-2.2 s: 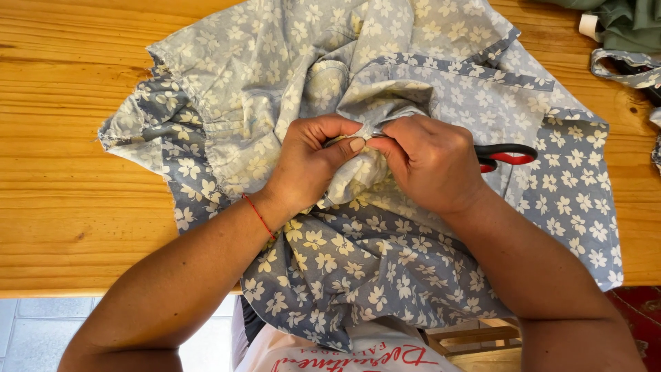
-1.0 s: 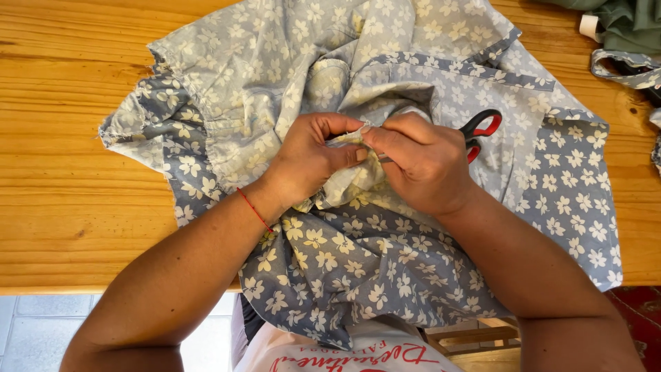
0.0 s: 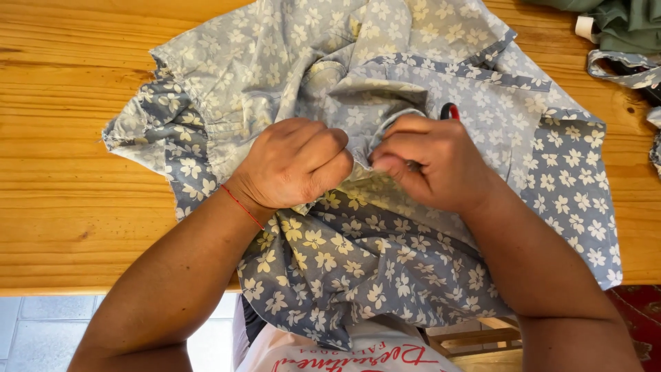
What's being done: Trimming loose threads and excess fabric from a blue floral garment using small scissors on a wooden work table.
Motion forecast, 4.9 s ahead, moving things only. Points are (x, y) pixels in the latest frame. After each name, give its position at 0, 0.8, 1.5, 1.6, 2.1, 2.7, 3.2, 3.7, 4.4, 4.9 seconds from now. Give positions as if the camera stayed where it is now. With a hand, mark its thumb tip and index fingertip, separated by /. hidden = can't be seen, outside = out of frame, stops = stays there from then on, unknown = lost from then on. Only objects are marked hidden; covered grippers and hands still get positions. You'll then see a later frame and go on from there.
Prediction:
red and black scissors: (447, 116) (440, 118) (449, 124) (449, 124) (432, 148) (436, 163) (508, 113) (432, 137) (429, 129) (470, 142)
left hand: (348, 148)/(345, 156) (354, 152)/(344, 161) (357, 147)/(346, 155) (358, 148)/(346, 156) (357, 142)/(353, 147) (371, 149)/(378, 148) (362, 148)/(361, 154) (366, 144)/(365, 153) (362, 144)/(362, 155) (374, 154)/(374, 154)
right hand: (370, 156)/(376, 164) (369, 142)/(372, 147) (375, 139)/(367, 150) (376, 136)/(369, 149) (397, 125)/(393, 132) (392, 159)/(391, 167) (426, 122)/(421, 126) (394, 133)/(395, 137) (400, 116)/(392, 114) (382, 122)/(381, 128)

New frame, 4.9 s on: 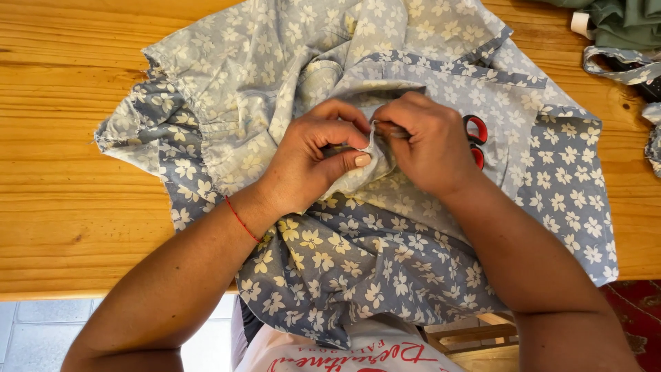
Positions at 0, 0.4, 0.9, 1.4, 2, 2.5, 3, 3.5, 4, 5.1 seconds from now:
red and black scissors: (467, 139) (483, 131) (486, 144) (479, 154) (478, 154) (481, 155) (477, 158) (482, 156) (476, 152) (416, 129)
left hand: (371, 152)/(371, 152) (360, 138)/(370, 131) (355, 134)/(358, 132) (354, 132)/(364, 133) (355, 131)/(366, 133) (356, 133)/(364, 134) (359, 134)/(367, 133) (362, 139)/(367, 133) (360, 137)/(368, 130) (356, 136)/(362, 133)
right hand: (379, 120)/(378, 126) (415, 105)/(427, 40) (390, 122)/(380, 121) (369, 138)/(380, 149) (370, 136)/(380, 144) (371, 137)/(382, 143) (370, 135)/(382, 142) (369, 135)/(385, 138) (369, 134)/(383, 134) (394, 116)/(398, 126)

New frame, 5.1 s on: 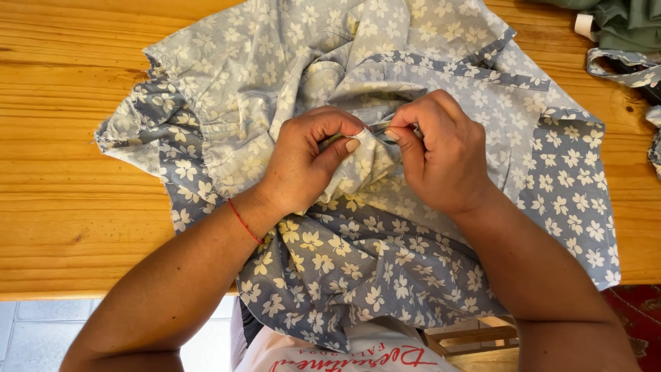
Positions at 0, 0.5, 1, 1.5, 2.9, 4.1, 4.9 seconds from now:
blue floral garment: (362, 181) (362, 181) (361, 181) (362, 181) (347, 184) (360, 180) (359, 183)
red and black scissors: (417, 131) (411, 162) (450, 138) (438, 127) (449, 148) (453, 106) (460, 112)
left hand: (357, 138)/(363, 135) (367, 142)/(366, 143) (362, 142)/(365, 148) (352, 131)/(361, 133) (350, 132)/(355, 118) (362, 144)/(366, 127) (366, 154)/(368, 139)
right hand: (395, 119)/(399, 128) (377, 143)/(388, 155) (382, 144)/(388, 158) (401, 116)/(411, 110) (350, 163)/(346, 156) (386, 129)/(374, 139) (375, 130)/(373, 136)

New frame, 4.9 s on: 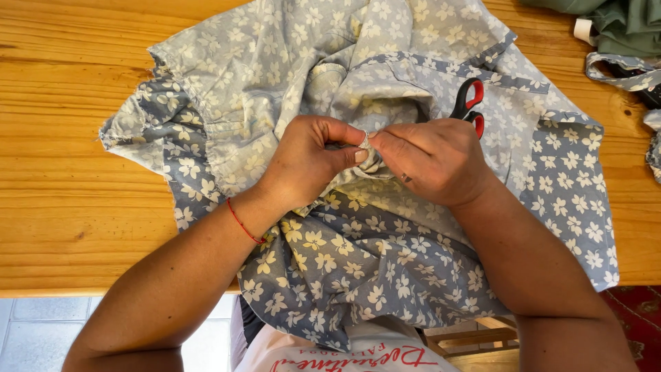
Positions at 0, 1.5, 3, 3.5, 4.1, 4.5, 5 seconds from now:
blue floral garment: (362, 183) (363, 182) (374, 165) (405, 194) (402, 197) (392, 206) (385, 204)
red and black scissors: (463, 114) (435, 150) (521, 178) (487, 193) (512, 165) (491, 208) (478, 215)
left hand: (369, 155)/(370, 140) (371, 140)/(340, 141) (401, 94)/(395, 87) (408, 124)/(401, 138) (424, 178)/(449, 176) (407, 196)/(427, 175) (414, 186)/(425, 177)
right hand: (379, 130)/(376, 136) (395, 128)/(393, 127) (427, 198)/(436, 217) (454, 176)/(450, 180) (444, 188)/(449, 185) (445, 188)/(444, 185) (436, 193)/(428, 192)

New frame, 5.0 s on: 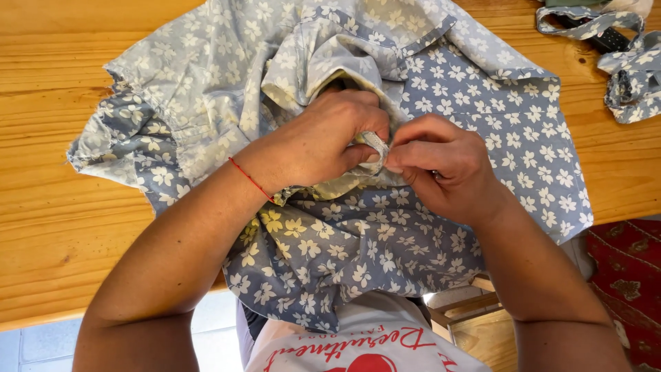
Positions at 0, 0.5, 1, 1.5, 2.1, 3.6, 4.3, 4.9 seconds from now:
blue floral garment: (351, 181) (348, 184) (349, 182) (356, 179) (356, 180) (354, 181) (351, 175) (354, 158)
red and black scissors: (437, 175) (445, 154) (469, 140) (454, 164) (432, 159) (419, 170) (402, 154) (406, 162)
left hand: (378, 159)/(387, 149) (372, 155)/(376, 147) (386, 155)/(387, 148) (373, 140)/(371, 140) (380, 149)/(384, 143) (368, 153)/(375, 150) (356, 137)/(361, 134) (328, 83)/(361, 64)
right hand: (395, 161)/(387, 161) (368, 193)/(396, 153) (400, 143)/(413, 154) (411, 146)/(428, 143) (380, 148)/(394, 144) (379, 164)/(388, 158) (374, 141)/(389, 151) (377, 154)/(389, 161)

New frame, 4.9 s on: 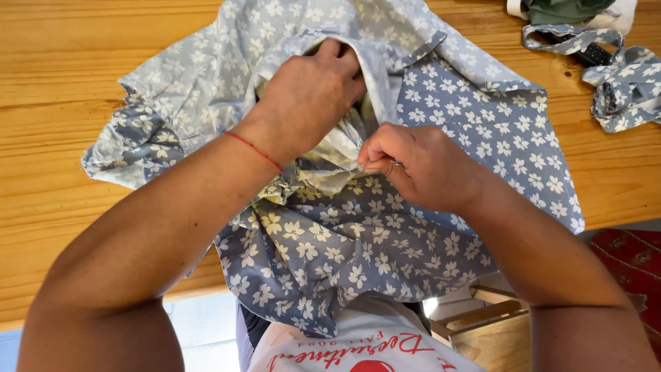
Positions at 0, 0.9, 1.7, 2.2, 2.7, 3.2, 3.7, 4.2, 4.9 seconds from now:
blue floral garment: (349, 163) (346, 145) (343, 170) (338, 167) (347, 203) (352, 213) (352, 176) (347, 169) (345, 171)
red and black scissors: (397, 165) (427, 187) (445, 155) (439, 162) (433, 146) (426, 175) (435, 160) (445, 143) (430, 152)
left hand: (325, 94)/(356, 77) (290, 31)/(299, 16) (329, 147)/(322, 147) (311, 95)/(317, 104) (380, 151)/(390, 154) (385, 159)/(379, 160) (368, 141)/(379, 130) (314, 135)/(305, 138) (315, 142)/(301, 142)
right hand: (370, 158)/(381, 165) (392, 171)/(403, 174) (399, 188)/(416, 189) (417, 173)/(422, 173) (400, 186)/(421, 192) (400, 167)/(410, 168) (378, 165)/(387, 135) (408, 136)/(401, 137) (391, 150)/(391, 144)

